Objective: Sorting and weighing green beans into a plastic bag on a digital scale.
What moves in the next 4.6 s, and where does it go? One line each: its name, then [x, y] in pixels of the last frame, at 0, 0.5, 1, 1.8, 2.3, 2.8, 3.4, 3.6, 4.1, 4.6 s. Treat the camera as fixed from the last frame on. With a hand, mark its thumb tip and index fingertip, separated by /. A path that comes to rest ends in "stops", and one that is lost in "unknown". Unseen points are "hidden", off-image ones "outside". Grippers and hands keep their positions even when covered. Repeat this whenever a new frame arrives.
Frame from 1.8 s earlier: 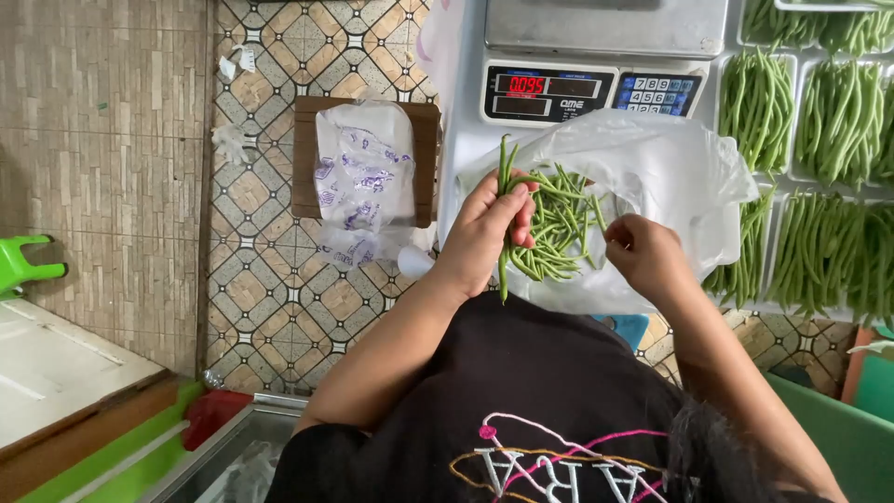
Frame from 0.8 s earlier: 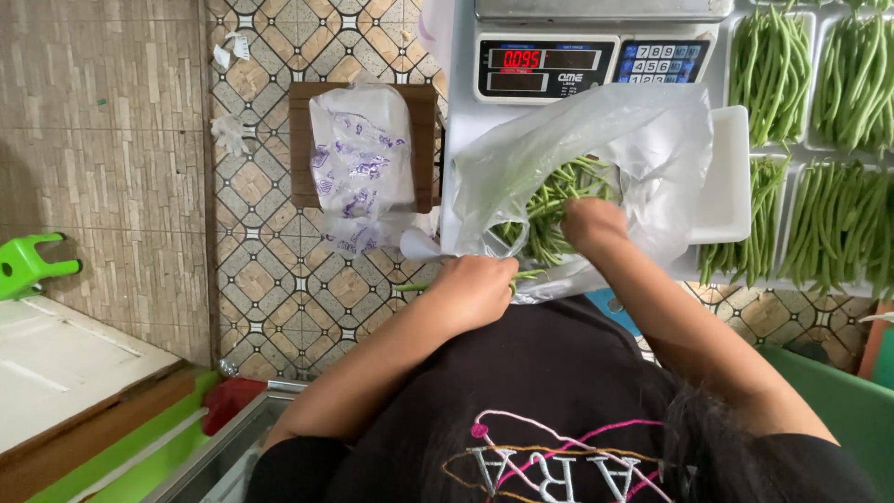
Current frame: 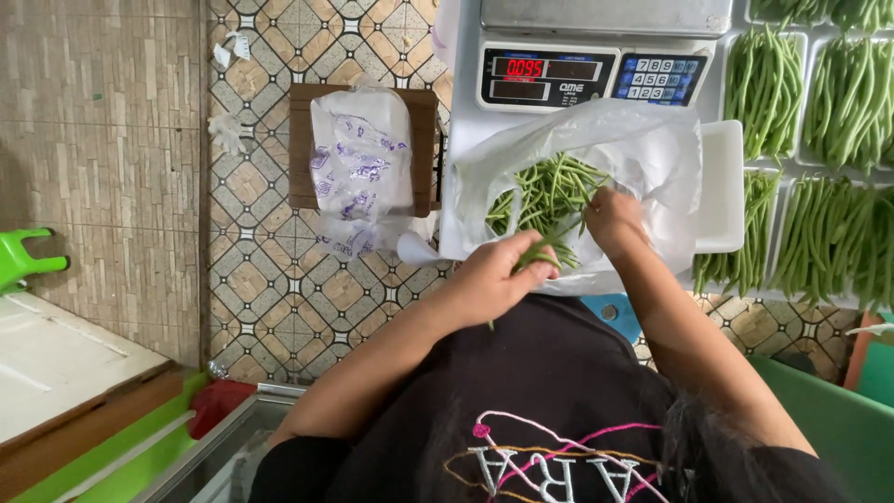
bunch of green beans: [524, 261] [538, 224] [546, 201] [495, 186] [490, 203] [509, 206] [507, 203] [527, 201] [503, 181] [490, 196]
long curled green bean: hidden hidden hidden hidden hidden [661, 196] [693, 203] [681, 195] [538, 223] hidden
left hand: [551, 266]/[551, 260] [546, 178]/[561, 181] [560, 172]/[576, 170] [506, 162]/[527, 174] [502, 179]/[520, 189] [528, 183]/[542, 194] [521, 175]/[536, 184] [524, 173]/[553, 169] [514, 153]/[522, 148] [488, 154]/[502, 152]
right hand: [586, 212]/[594, 207] [588, 226]/[586, 229] [586, 195]/[611, 162] [561, 199]/[563, 188] [577, 241]/[588, 236] [676, 212]/[663, 225] [749, 235]/[718, 240] [712, 234]/[679, 230] [575, 266]/[571, 243] [672, 191]/[660, 181]

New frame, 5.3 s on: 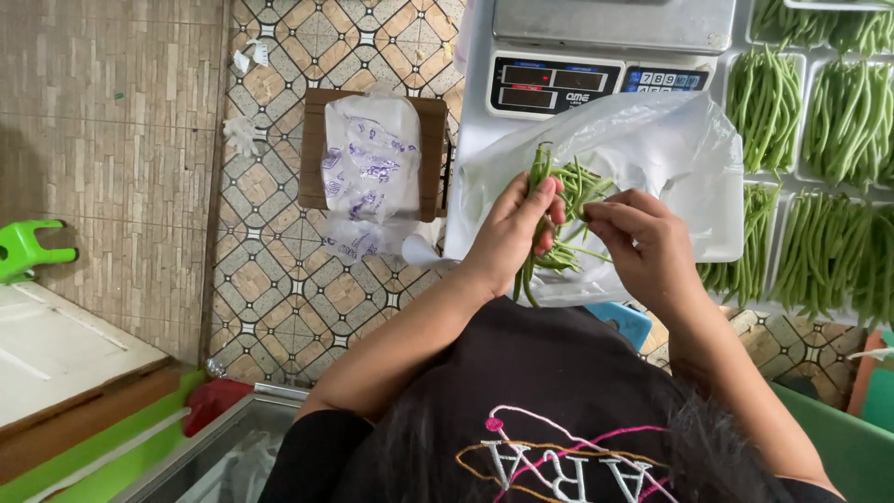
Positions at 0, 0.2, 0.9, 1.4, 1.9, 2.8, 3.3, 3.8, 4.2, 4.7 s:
translucent plastic bag of green beans: [601, 196] [601, 196] [601, 196] [601, 196] [601, 196] [585, 193] [564, 181] [562, 185] [585, 179] [587, 170]
bunch of green beans: [536, 217] [521, 214] [514, 226] [530, 220] [539, 189] [451, 260] [442, 267] [441, 274] [444, 269] [472, 264]
left hand: [547, 182]/[559, 192] [523, 166]/[540, 185] [537, 191]/[543, 215] [552, 182]/[561, 204] [551, 152]/[561, 146] [478, 264]/[480, 252] [455, 264]/[470, 261] [454, 270]/[469, 269] [458, 264]/[479, 262] [486, 276]/[496, 255]
right hand: [588, 216]/[581, 207] [598, 218]/[600, 211] [581, 235]/[581, 232] [674, 189]/[670, 177] [588, 217]/[574, 217] [607, 184]/[602, 182] [514, 248]/[508, 203] [527, 228]/[528, 193] [549, 219]/[547, 193] [562, 283]/[551, 270]

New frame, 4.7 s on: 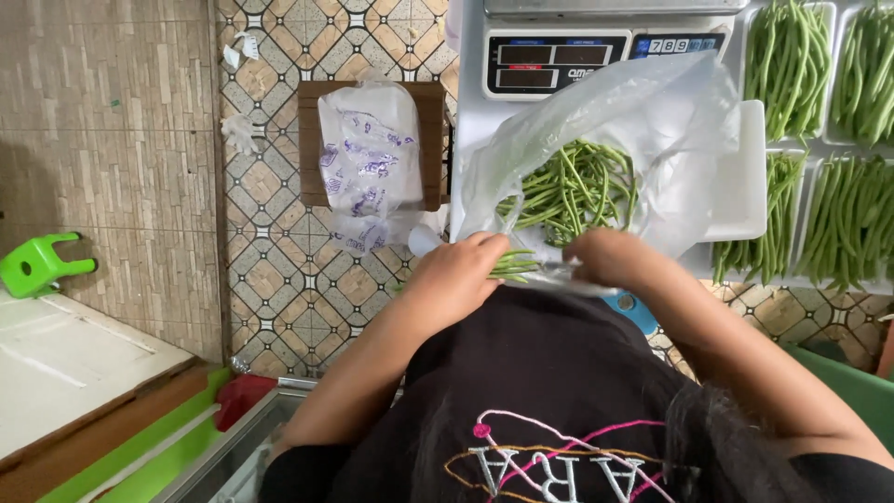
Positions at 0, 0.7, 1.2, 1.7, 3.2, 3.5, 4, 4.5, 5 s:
translucent plastic bag of green beans: [594, 175] [615, 182] stops
bunch of green beans: [478, 268] [490, 221] [499, 229] [504, 238] [519, 157] [540, 174] [603, 231] [606, 165] [706, 29]
left hand: [492, 280]/[502, 258] [504, 226]/[492, 202] [521, 239]/[515, 228] [528, 244]/[521, 239] [530, 121]/[542, 124] [549, 132]/[569, 134] [599, 181]/[622, 168] [596, 161]/[602, 161] [676, 72]/[669, 34]
right hand: [574, 273]/[563, 259] [577, 170]/[583, 166] [609, 169]/[609, 167] [568, 223]/[579, 221] [647, 185]/[627, 182] [682, 181]/[680, 158] [628, 242]/[617, 211] [614, 197]/[612, 179] [694, 85]/[659, 33]

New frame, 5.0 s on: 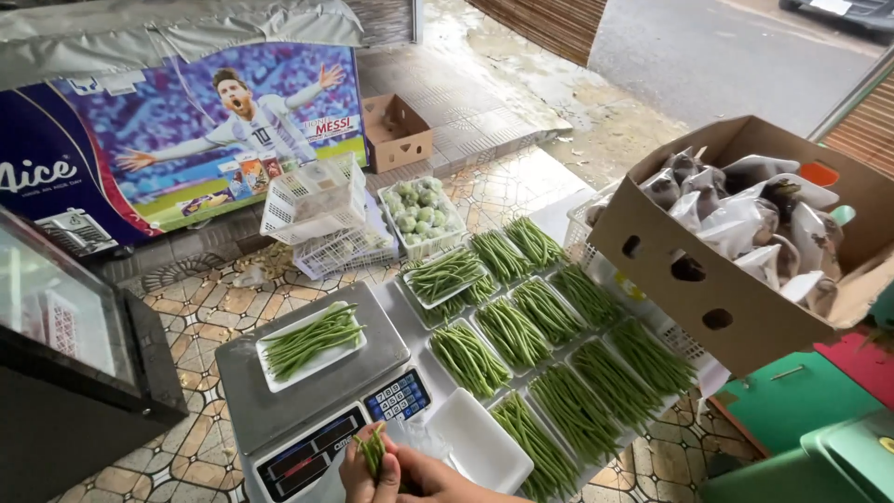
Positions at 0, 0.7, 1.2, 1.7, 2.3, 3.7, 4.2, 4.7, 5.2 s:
translucent plastic bag of green beans: [398, 468] [398, 468] [398, 468] [398, 468] [398, 468] outside outside outside outside
bunch of green beans: [373, 451] [344, 355] [336, 319] [342, 324] [352, 331] stops
left hand: [391, 457]/[384, 426] [345, 353]/[350, 348] [257, 411]/[257, 400] outside outside outside outside outside outside
right hand: [384, 485]/[361, 449] [363, 369]/[358, 344] [357, 320]/[360, 310] [347, 331]/[344, 318] [344, 307]/[320, 317] [416, 446]/[412, 465] outside [429, 497]/[412, 489] outside

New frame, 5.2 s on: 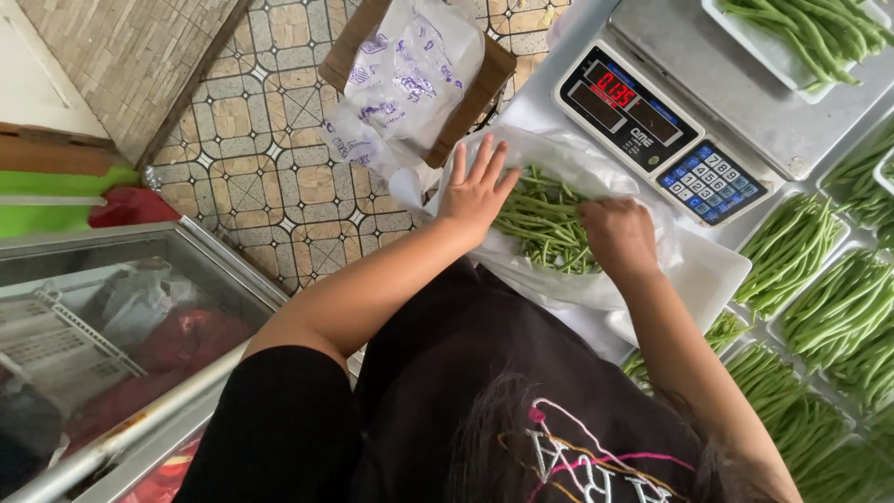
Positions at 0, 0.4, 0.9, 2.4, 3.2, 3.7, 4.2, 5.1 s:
small bunch of green beans: hidden [570, 197] [564, 189] [564, 178] [493, 186] [494, 181] [505, 200] [503, 182]
left hand: [476, 210]/[513, 169] [513, 210]/[535, 169] [575, 194]/[586, 191] [572, 173]/[587, 165] [503, 141]/[518, 144] [506, 140]/[518, 146] [536, 173]/[541, 179] [527, 151]/[535, 161]
right hand: [584, 218]/[581, 211] [617, 236]/[605, 234] [552, 191]/[563, 174] [569, 195]/[572, 195] [534, 233]/[532, 214] [579, 211]/[573, 202] [562, 186]/[563, 187] [570, 214]/[571, 200]

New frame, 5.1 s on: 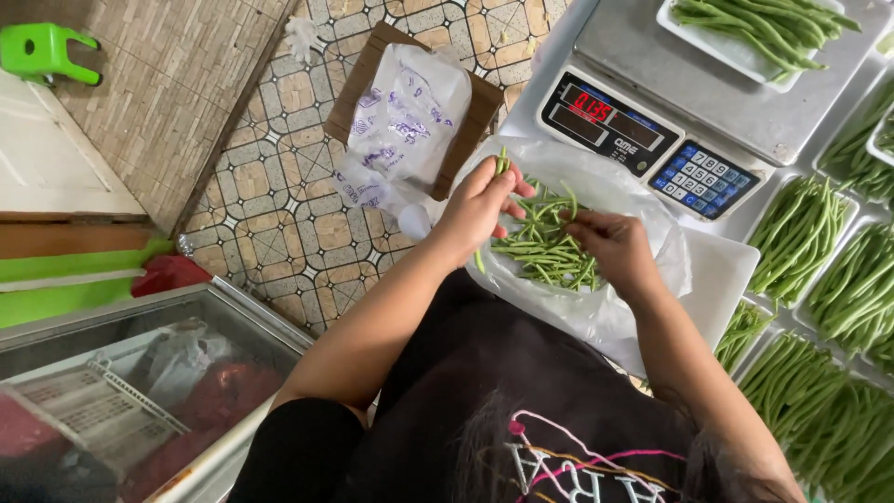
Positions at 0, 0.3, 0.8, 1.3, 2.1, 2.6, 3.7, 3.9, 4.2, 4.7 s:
small bunch of green beans: [492, 207] [533, 196] [491, 200] [498, 200] [532, 188] [502, 199] [553, 191] [509, 171] [488, 177] [509, 199]
left hand: [510, 176]/[519, 184] [548, 175]/[564, 169] [506, 156]/[519, 157] [515, 167]/[527, 176] [548, 173]/[560, 175] [521, 160]/[529, 167] [557, 165]/[570, 168] [511, 142]/[524, 147] [488, 144]/[501, 148] [519, 167]/[534, 169]
right hand: [565, 228]/[564, 214] [552, 229]/[548, 226] [613, 231]/[610, 213] [562, 255]/[561, 248] [609, 191]/[608, 178] [551, 253]/[550, 254] [561, 213]/[572, 199] [551, 218]/[553, 208] [520, 257]/[516, 243] [578, 215]/[581, 206]

